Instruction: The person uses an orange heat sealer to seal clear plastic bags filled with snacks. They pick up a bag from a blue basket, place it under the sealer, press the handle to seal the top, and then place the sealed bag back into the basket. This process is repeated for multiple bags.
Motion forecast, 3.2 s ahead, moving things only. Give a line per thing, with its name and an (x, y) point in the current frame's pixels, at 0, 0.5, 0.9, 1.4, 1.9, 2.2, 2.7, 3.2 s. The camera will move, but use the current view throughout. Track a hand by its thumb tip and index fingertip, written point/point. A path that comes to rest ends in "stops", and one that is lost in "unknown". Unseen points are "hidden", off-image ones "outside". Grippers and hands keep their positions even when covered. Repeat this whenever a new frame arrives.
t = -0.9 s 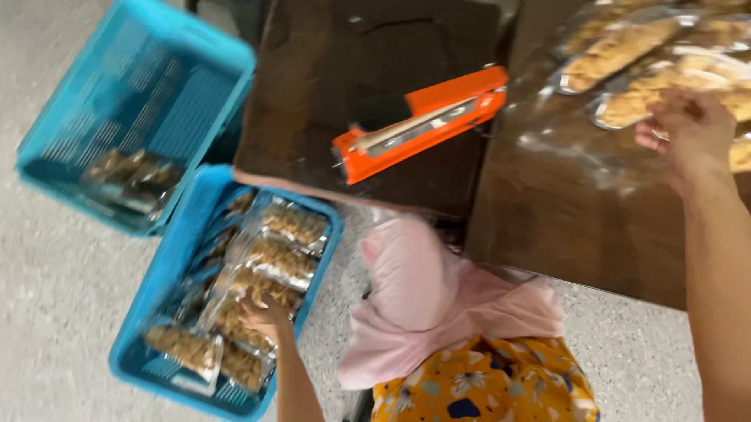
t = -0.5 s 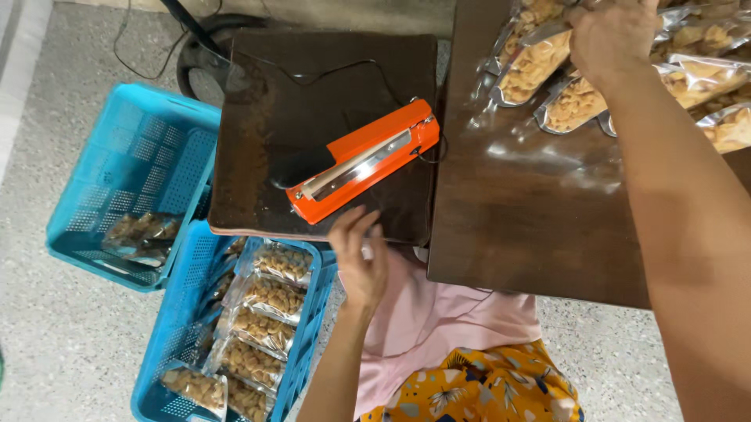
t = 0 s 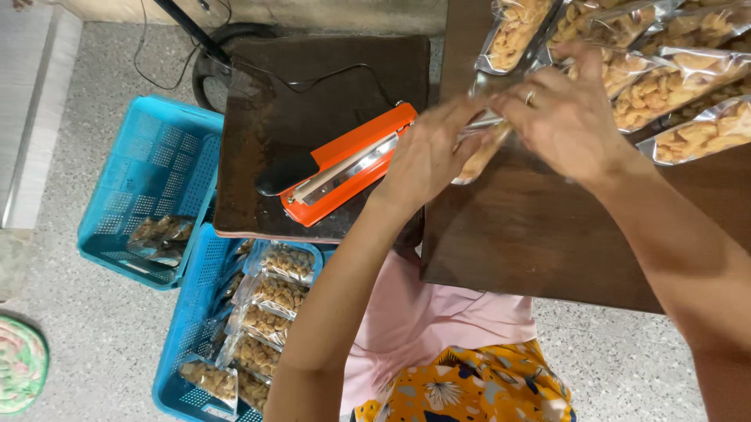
clear plastic bag of golden snacks: (485, 145) (464, 195) (440, 205) (377, 223) (360, 215) stops
orange heat sealer with black handle: (347, 164) (347, 164) (347, 164) (353, 158) (357, 155) (360, 155) stops
left hand: (484, 136)/(484, 95) (416, 137)/(427, 131) (391, 142)/(391, 140) (296, 118)/(284, 123) (298, 130)/(293, 145) (302, 133)/(299, 149) (306, 137)/(308, 145) (306, 134)/(310, 143)
right hand: (507, 118)/(502, 104) (516, 145)/(516, 93) (457, 216)/(446, 184) (391, 213)/(385, 215) (369, 201)/(365, 202) stops

